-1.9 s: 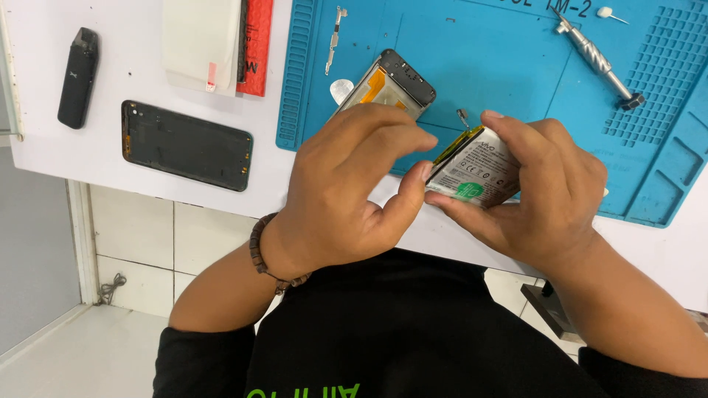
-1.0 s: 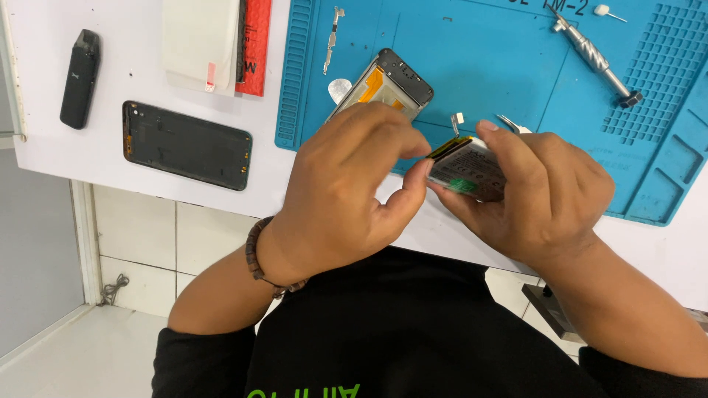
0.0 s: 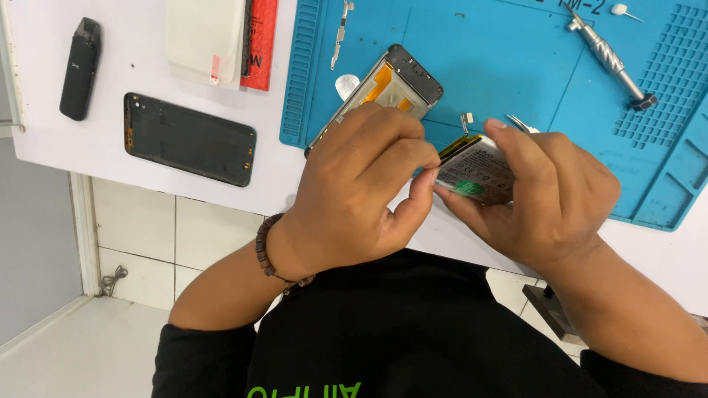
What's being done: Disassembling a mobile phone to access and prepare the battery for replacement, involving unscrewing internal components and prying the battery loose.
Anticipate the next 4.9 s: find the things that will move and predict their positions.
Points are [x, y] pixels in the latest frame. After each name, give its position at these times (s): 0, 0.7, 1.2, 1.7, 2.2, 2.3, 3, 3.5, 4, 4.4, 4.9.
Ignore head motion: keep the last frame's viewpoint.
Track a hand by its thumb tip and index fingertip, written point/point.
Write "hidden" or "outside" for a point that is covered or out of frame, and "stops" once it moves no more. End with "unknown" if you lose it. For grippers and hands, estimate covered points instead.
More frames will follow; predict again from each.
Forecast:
silver phone battery with green sticker: [477, 172] [480, 171] [477, 169] [412, 161] [415, 172] [419, 177] [428, 186] [432, 186] [429, 172] stops
metal tweezers: [522, 125] [522, 125] [522, 125] [522, 125] [574, 179] [518, 201] [471, 194] [468, 194] [504, 179] [481, 189] [471, 189]
left hand: [425, 162]/[424, 166] [430, 154]/[431, 156] [457, 179]/[452, 153] [404, 157]/[404, 153] [394, 183]/[424, 141] [390, 183]/[434, 142] [404, 192]/[441, 160] [413, 193]/[442, 165] [407, 181]/[434, 155] [401, 178]/[437, 153] [406, 181]/[432, 141]
right hand: [435, 187]/[498, 126] [434, 186]/[500, 125] [431, 202]/[489, 120] [530, 155]/[566, 131] [570, 185]/[579, 177] [524, 201]/[533, 185] [474, 183]/[486, 175] [466, 192]/[489, 179] [502, 177]/[516, 169] [475, 177]/[487, 177] [467, 181]/[480, 170]

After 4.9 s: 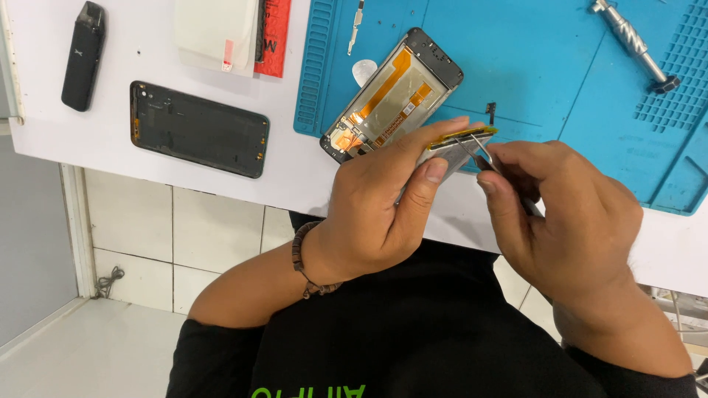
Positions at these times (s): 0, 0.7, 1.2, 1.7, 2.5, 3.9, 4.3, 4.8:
silver phone battery with green sticker: [454, 155] [450, 145] [445, 145] [441, 147] [437, 140] [443, 135] [442, 136] [445, 141]
metal tweezers: [500, 172] [476, 164] [466, 163] [456, 163] [461, 161] [463, 151] [466, 151] [478, 148]
left hand: [436, 164]/[462, 122] [434, 157]/[446, 112] [429, 137]/[436, 128] [413, 128]/[425, 140] [411, 136]/[432, 118] [411, 118]/[420, 137] [413, 117]/[419, 139] [423, 115]/[422, 144]
right hand: [491, 166]/[504, 154] [467, 165]/[488, 154] [458, 162]/[476, 150] [448, 167]/[464, 154] [454, 165]/[473, 153] [454, 154]/[473, 140] [457, 152]/[475, 140] [470, 148]/[488, 137]

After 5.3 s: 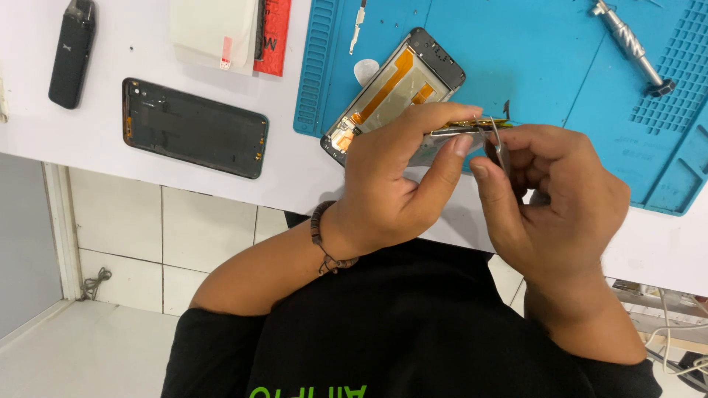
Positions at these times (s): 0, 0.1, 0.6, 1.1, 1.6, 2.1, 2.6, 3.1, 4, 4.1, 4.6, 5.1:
silver phone battery with green sticker: [448, 143] [449, 143] [460, 147] [451, 152] [460, 144] [500, 164] [489, 156] [488, 159] [492, 155] [490, 155] [491, 148] [505, 168]
metal tweezers: [501, 156] [506, 155] [529, 147] [518, 154] [555, 120] [541, 108] stops
left hand: [463, 142]/[472, 113] [465, 139]/[474, 115] [473, 139]/[477, 126] [462, 142]/[471, 130] [446, 118]/[458, 113] [469, 138]/[470, 127] [460, 128]/[451, 137] [445, 125]/[442, 136] [451, 129]/[448, 141] [449, 133]/[445, 138] [442, 129]/[442, 138] [447, 154]/[442, 164]
right hand: [484, 151]/[506, 139] [487, 149]/[510, 140] [512, 145]/[532, 138] [503, 170]/[518, 149] [539, 126]/[561, 110] [528, 144]/[527, 137] [508, 138]/[508, 128] [496, 141]/[502, 131] [516, 133]/[518, 129] [521, 130]/[522, 127] [512, 138]/[520, 127] [525, 138]/[519, 136]

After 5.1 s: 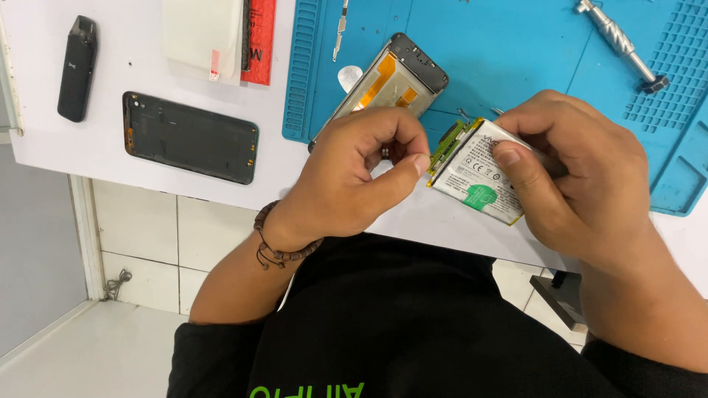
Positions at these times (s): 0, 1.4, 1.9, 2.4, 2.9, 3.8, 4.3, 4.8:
silver phone battery with green sticker: [481, 171] [471, 179] [492, 174] [483, 178] [485, 180] [471, 191] [512, 198] [516, 174]
thin black tape strip: hidden hidden hidden hidden hidden [428, 175] [341, 154] hidden
left hand: [421, 159]/[416, 169] [417, 161]/[415, 159] [433, 171]/[440, 148] [433, 154]/[427, 163] [424, 167]/[431, 157] [409, 165]/[409, 166] [318, 163]/[323, 173] [186, 238]/[169, 249]
right hand: [501, 141]/[497, 139] [498, 158]/[495, 146] [525, 145]/[527, 135] [512, 151]/[509, 143] [517, 151]/[517, 142] [492, 180]/[492, 160] [556, 176]/[554, 159] [562, 153]/[555, 142]

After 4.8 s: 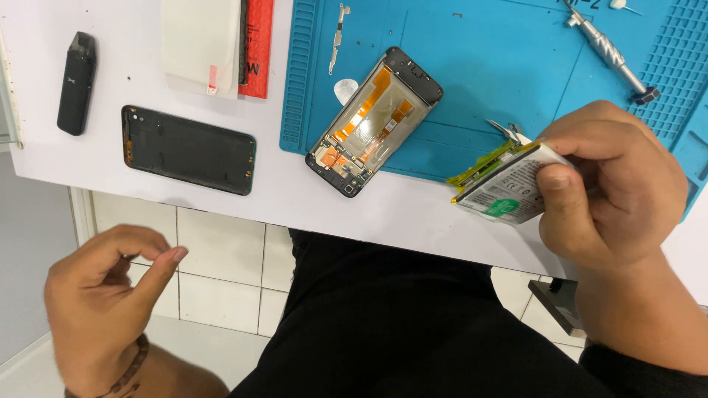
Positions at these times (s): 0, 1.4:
silver phone battery with green sticker: [509, 184] [502, 350]
left hand: [183, 248]/[166, 259] [492, 338]/[489, 338]
right hand: [554, 163]/[548, 151] [508, 370]/[547, 334]

